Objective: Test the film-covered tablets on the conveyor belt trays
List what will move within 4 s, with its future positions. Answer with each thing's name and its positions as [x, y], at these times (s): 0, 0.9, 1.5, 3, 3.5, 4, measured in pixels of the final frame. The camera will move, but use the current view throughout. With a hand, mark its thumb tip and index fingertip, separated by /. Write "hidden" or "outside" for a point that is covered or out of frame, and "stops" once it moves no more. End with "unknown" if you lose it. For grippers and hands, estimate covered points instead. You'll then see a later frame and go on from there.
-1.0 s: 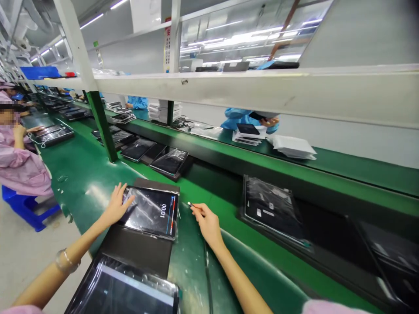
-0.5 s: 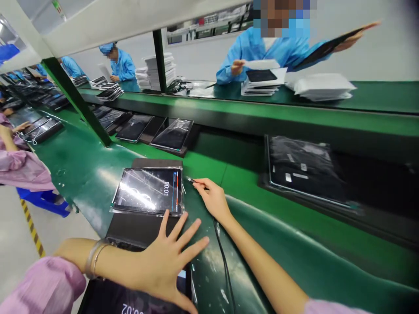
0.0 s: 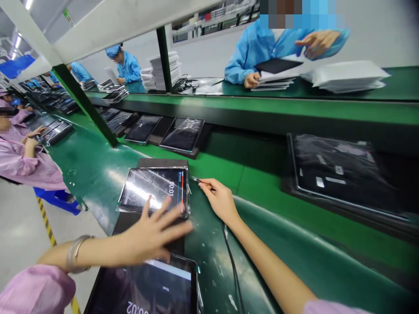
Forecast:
black cable with metal plug: [202, 182] [177, 171] [166, 163] [151, 153] [145, 151] [131, 182]
left hand: [169, 228]/[182, 205] [117, 165]/[117, 163] [123, 167]/[124, 155] [135, 157]/[139, 153] [140, 154]/[144, 140] [121, 162]/[128, 148]
right hand: [200, 183]/[198, 183] [176, 170]/[174, 171] [166, 161]/[170, 155] [149, 153]/[148, 153] [142, 149]/[142, 152] [130, 182]/[131, 186]

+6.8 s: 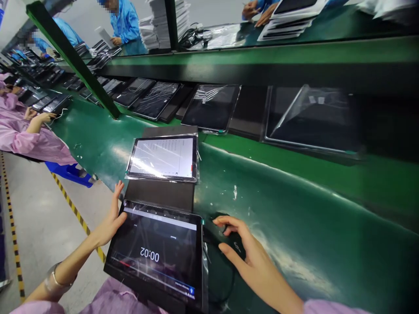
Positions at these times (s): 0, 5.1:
black tray with two film-covered tablets: [160, 195] [271, 192]
left hand: [127, 208]/[123, 184] [182, 125]/[186, 139]
right hand: [219, 240]/[216, 224] outside

